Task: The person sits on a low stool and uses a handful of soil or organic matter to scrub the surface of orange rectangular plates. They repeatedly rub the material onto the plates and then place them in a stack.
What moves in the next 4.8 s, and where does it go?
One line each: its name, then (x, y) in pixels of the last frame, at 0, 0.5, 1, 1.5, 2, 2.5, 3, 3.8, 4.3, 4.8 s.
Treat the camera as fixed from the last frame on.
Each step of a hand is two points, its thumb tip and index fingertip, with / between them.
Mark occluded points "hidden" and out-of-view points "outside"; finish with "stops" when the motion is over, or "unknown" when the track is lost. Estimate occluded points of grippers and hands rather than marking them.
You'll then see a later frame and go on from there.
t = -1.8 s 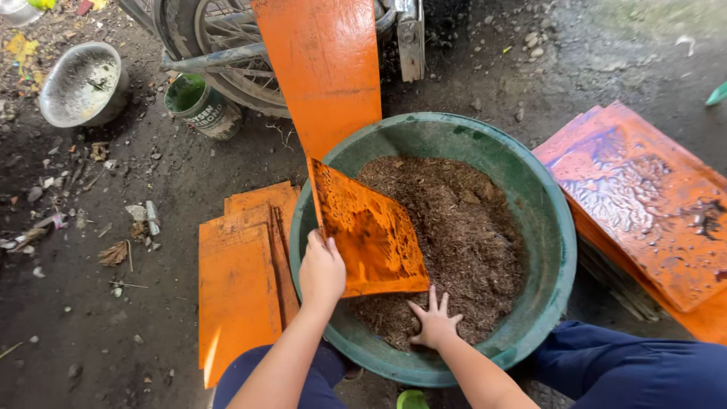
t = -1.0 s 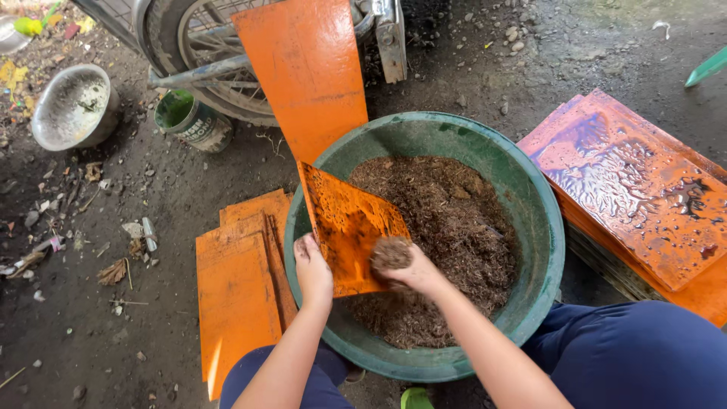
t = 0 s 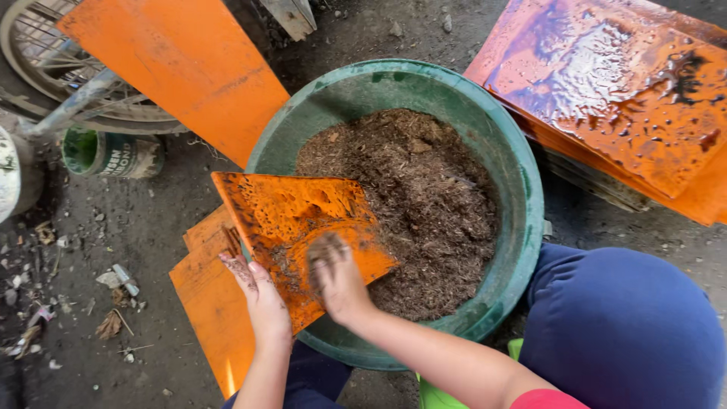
orange rectangular plate: (301, 239) (299, 238) (283, 238) (297, 242) (308, 258) (302, 254) (288, 250) (303, 260) (279, 239) (279, 247)
handful of brown soil: (325, 250) (389, 234) (279, 201) (385, 229) (407, 287) (406, 280) (322, 255) (216, 174) (335, 191) (269, 181)
left hand: (251, 263)/(224, 253) (240, 269)/(208, 258) (241, 264)/(213, 249) (253, 265)/(226, 248) (252, 275)/(224, 258) (223, 281)/(229, 259) (215, 282)/(224, 249) (231, 262)/(235, 238) (240, 258)/(229, 239) (232, 267)/(229, 252)
right hand: (319, 261)/(324, 242) (375, 231)/(387, 217) (268, 217)/(266, 196) (378, 237)/(381, 219) (402, 304)/(409, 276) (390, 287)/(392, 269) (309, 279)/(314, 238) (199, 187)/(198, 166) (321, 191)/(332, 177) (257, 188)/(260, 168)

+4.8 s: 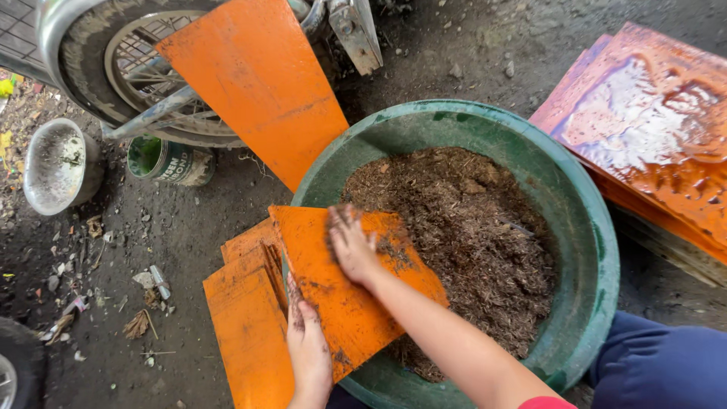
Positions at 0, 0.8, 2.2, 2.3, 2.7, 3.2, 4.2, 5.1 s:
orange rectangular plate: (346, 284) (351, 280) (338, 307) (335, 302) (337, 285) (355, 318) (344, 340) (351, 345)
handful of brown soil: (342, 218) (412, 239) (373, 294) (372, 271) (412, 253) (451, 340) (450, 376) (281, 228)
left hand: (304, 300)/(298, 283) (304, 311)/(306, 297) (304, 327)/(280, 302) (300, 324)/(277, 299) (298, 319)/(277, 294) (309, 333)/(290, 306) (291, 350)/(278, 318) (294, 333)/(298, 302)
right hand: (332, 225)/(333, 205) (413, 244)/(411, 227) (359, 306)/(374, 272) (361, 274)/(367, 247) (409, 248)/(412, 233) (445, 339)/(449, 322) (453, 399)/(437, 358) (275, 235)/(279, 215)

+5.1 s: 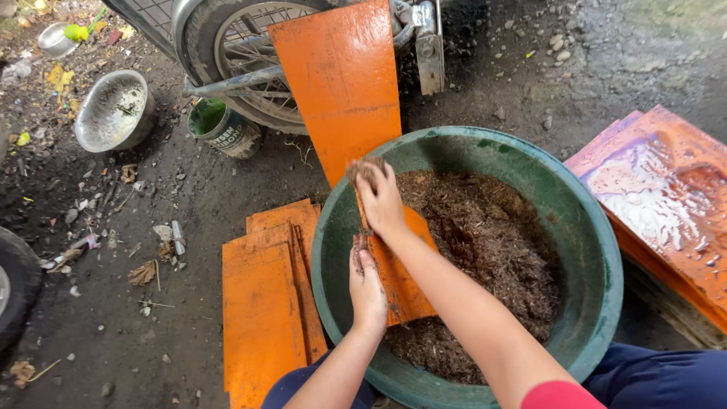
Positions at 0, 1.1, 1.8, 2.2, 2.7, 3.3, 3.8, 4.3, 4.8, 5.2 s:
orange rectangular plate: (400, 273) (398, 254) (394, 251) (412, 262) (455, 326) (394, 303) (392, 314) (416, 292) (458, 290) (447, 300)
handful of brown soil: (366, 173) (444, 285) (444, 270) (445, 306) (454, 284) (493, 220) (483, 264) (452, 221) (432, 235) (433, 225)
left hand: (362, 249)/(361, 235) (368, 257)/(350, 238) (363, 257)/(350, 237) (396, 272)/(377, 247) (431, 378)/(411, 338) (361, 341)/(349, 314) (357, 360)/(348, 329) (375, 339)/(361, 304) (419, 321)/(400, 284) (423, 330)/(395, 293)
right hand: (363, 175)/(364, 164) (440, 276)/(443, 273) (439, 260)/(439, 258) (440, 296)/(439, 290) (450, 297)/(451, 272) (494, 210)/(500, 208) (489, 250)/(474, 250) (455, 236)/(459, 216) (412, 252)/(432, 214) (426, 238)/(442, 204)

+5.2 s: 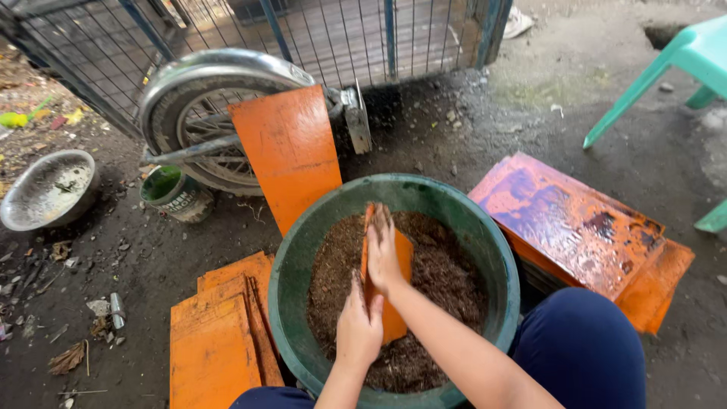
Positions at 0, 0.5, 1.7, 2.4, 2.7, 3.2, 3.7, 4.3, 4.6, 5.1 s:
orange rectangular plate: (392, 273) (382, 268) (377, 270) (395, 250) (410, 253) (321, 306) (327, 307) (352, 289) (339, 294) (337, 283)
handful of brown soil: (376, 222) (385, 231) (387, 321) (437, 332) hidden hidden hidden (436, 322) (394, 309) (329, 278)
left hand: (377, 296)/(354, 277) (373, 288)/(351, 264) (342, 281)/(331, 263) (366, 248)/(358, 225) (358, 253)/(373, 235) (267, 274)/(273, 274) (264, 291)/(270, 289) (314, 275)/(309, 272) (294, 274)/(295, 273) (287, 261)/(293, 265)
right hand: (371, 229)/(381, 209) (384, 231)/(386, 218) (381, 318)/(389, 305) (428, 325)/(443, 319) (444, 309)/(460, 305) (424, 336)/(437, 319) (419, 312)/(424, 271) (427, 335)/(425, 311) (390, 308)/(390, 294) (322, 284)/(328, 262)

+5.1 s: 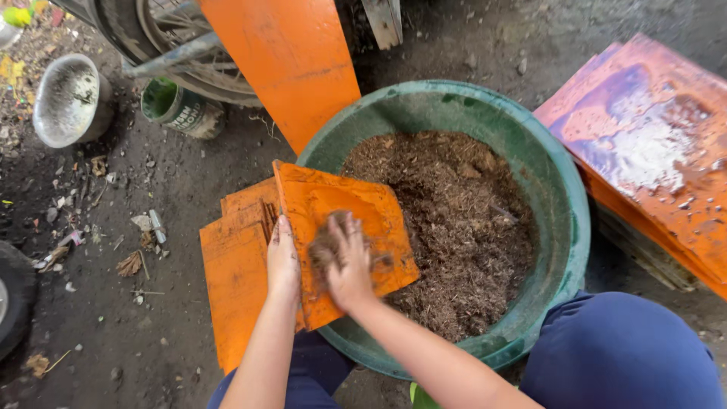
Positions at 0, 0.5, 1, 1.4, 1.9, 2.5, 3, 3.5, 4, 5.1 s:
orange rectangular plate: (344, 239) (326, 238) (324, 242) (326, 243) (326, 239) (318, 238) (318, 237) (328, 231) (331, 236) (326, 223)
handful of brown soil: (331, 239) (359, 236) (395, 239) (446, 246) (342, 220) (366, 217) (351, 177) hidden hidden hidden
left hand: (279, 218)/(293, 214) (262, 216)/(277, 214) (257, 221)/(266, 223) (259, 222)/(270, 223) (273, 213)/(290, 212) (263, 217)/(275, 217) (260, 219)/(273, 219) (267, 212)/(278, 209) (266, 220)/(286, 216) (304, 219)/(291, 203)
right hand: (321, 248)/(330, 216) (340, 243)/(345, 235) (389, 235)/(392, 227) (422, 263)/(434, 238) (329, 237)/(344, 209) (363, 220)/(368, 210) (349, 182)/(350, 170) (280, 192)/(282, 169) (285, 235)/(283, 204) (354, 168)/(348, 157)

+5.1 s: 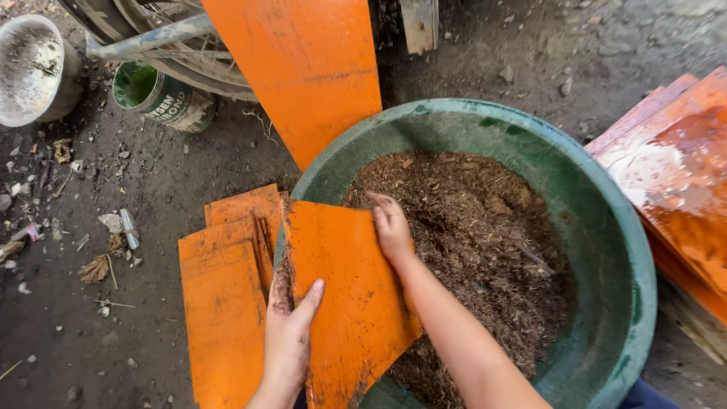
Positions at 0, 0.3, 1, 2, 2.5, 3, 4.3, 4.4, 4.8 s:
orange rectangular plate: (344, 290) (349, 299) outside (346, 379) (350, 354) (352, 371) (363, 381) (352, 388) outside
left hand: (317, 287)/(299, 258) (323, 294)/(317, 281) outside outside/(320, 398) (332, 376)/(330, 356) (323, 367)/(331, 351) (328, 391)/(330, 375) (305, 405)/(307, 391) outside
right hand: (374, 204)/(367, 189) (405, 228)/(405, 214) (416, 371)/(416, 360) (429, 378)/(431, 338) outside outside/(418, 400) (457, 363)/(459, 350) (458, 367)/(459, 352) (473, 343)/(465, 316)

